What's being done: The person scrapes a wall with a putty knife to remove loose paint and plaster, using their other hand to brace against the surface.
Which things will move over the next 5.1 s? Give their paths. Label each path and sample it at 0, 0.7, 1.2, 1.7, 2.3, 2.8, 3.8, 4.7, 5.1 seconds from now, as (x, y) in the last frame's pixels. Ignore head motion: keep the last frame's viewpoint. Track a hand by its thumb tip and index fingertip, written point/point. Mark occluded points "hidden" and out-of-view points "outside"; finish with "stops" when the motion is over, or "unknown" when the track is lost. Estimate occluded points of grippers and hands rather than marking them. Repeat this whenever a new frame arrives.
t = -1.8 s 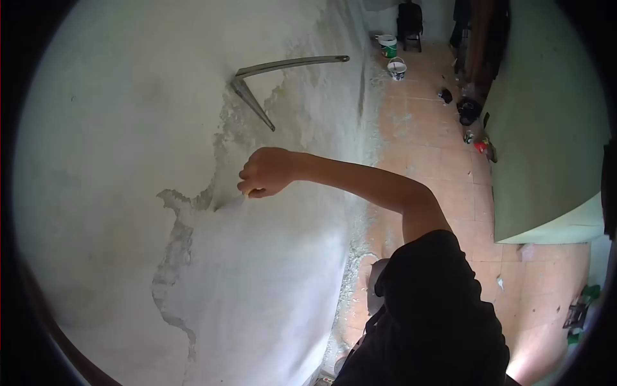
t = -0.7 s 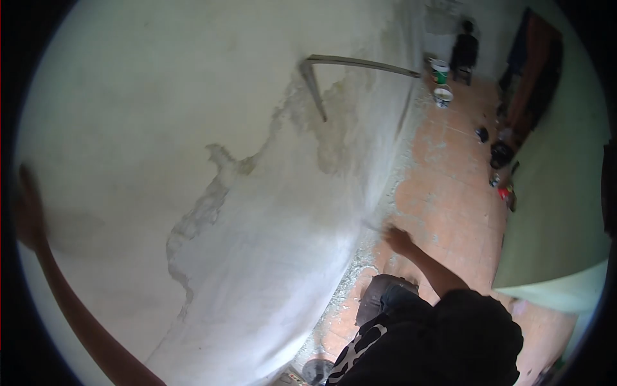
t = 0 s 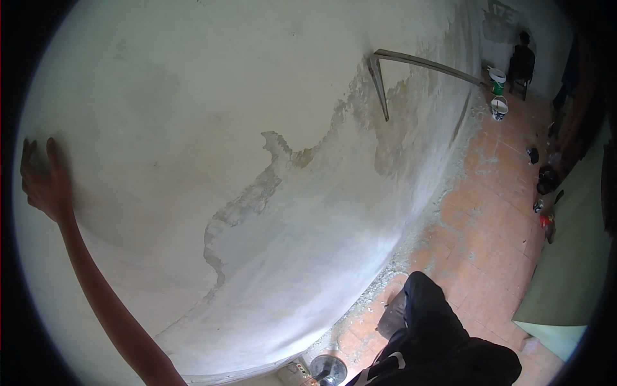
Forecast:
putty knife with yellow handle: hidden hidden hidden (410, 214) (326, 146) (315, 152) (310, 155) (308, 151) (313, 141)
right hand: (433, 296)/(434, 288) (476, 305)/(478, 298) (466, 291)/(467, 284) (418, 222)/(423, 218) (347, 148)/(350, 141) (332, 153)/(337, 145) (330, 153)/(338, 147) (328, 151)/(337, 146) (330, 139)/(342, 132)

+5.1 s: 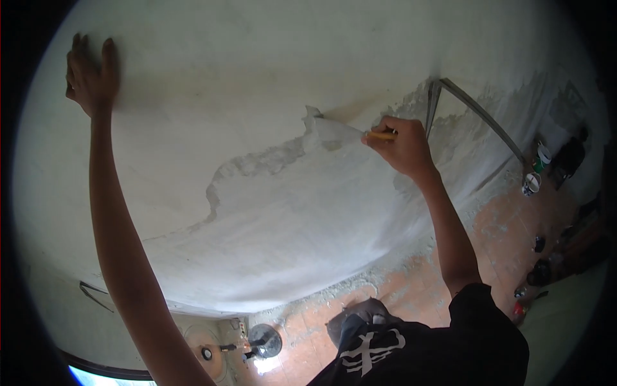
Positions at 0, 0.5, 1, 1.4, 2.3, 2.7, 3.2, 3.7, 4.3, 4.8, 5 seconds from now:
putty knife with yellow handle: (350, 133) (346, 133) (338, 139) (353, 130) (347, 135) (340, 138) (341, 134) stops
left hand: (110, 37)/(78, 31) (164, 72)/(144, 44) (177, 93)/(162, 57) stops
right hand: (365, 139)/(379, 138) (360, 141)/(374, 141) (353, 145)/(367, 145) (358, 141)/(372, 141) (360, 141)/(374, 142) (355, 144)/(369, 146) (355, 141)/(368, 142) stops

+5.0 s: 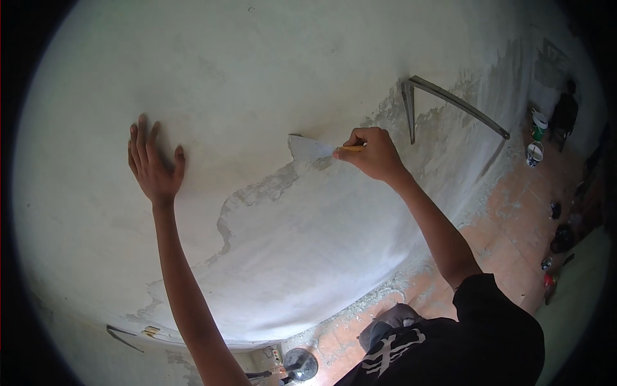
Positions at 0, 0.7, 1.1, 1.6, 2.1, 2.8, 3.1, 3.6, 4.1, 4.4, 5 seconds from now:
putty knife with yellow handle: (323, 150) (321, 146) (323, 147) (318, 155) (310, 175) (322, 156) (301, 171) (313, 173) (327, 174) (328, 169) (329, 169)
right hand: (339, 154)/(352, 155) (336, 148)/(350, 147) (338, 153)/(352, 149) (332, 157)/(343, 150) (327, 187)/(335, 189) (334, 162)/(349, 161) (314, 176)/(326, 174) (326, 180)/(338, 179) (337, 182)/(347, 187) stops

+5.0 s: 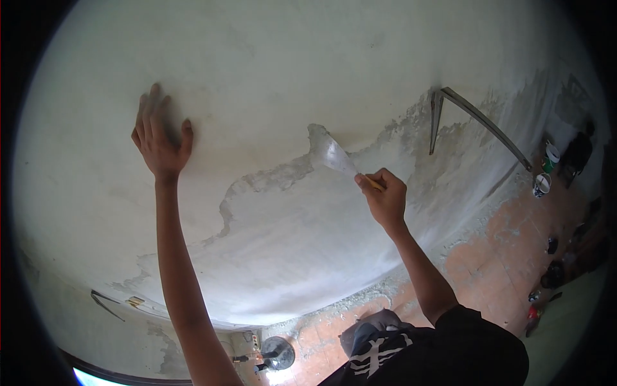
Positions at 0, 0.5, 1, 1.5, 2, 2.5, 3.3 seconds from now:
putty knife with yellow handle: (348, 167) (331, 167) (337, 171) (340, 170) (339, 167) (330, 166) (339, 174)
right hand: (355, 177)/(365, 186) (340, 180)/(349, 190) (347, 182)/(353, 192) (351, 182)/(360, 191) (350, 175)/(361, 182) (342, 174)/(355, 176) (348, 183)/(357, 191)

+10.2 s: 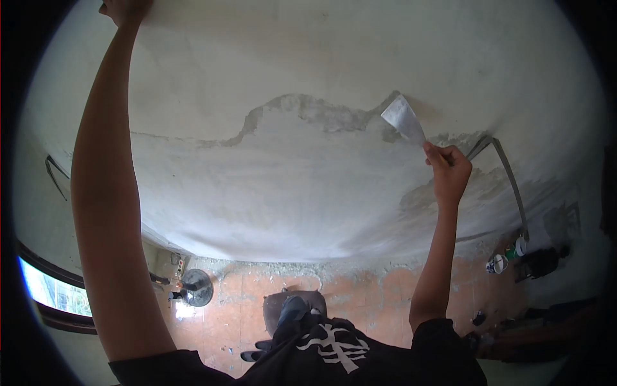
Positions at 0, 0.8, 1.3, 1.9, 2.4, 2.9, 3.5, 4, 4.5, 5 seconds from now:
putty knife with yellow handle: (416, 134) (396, 135) (388, 139) (380, 143) (386, 149) (361, 156) (350, 166) (348, 161) (358, 147) (359, 149)
right hand: (424, 141)/(428, 152) (405, 147)/(416, 155) unknown

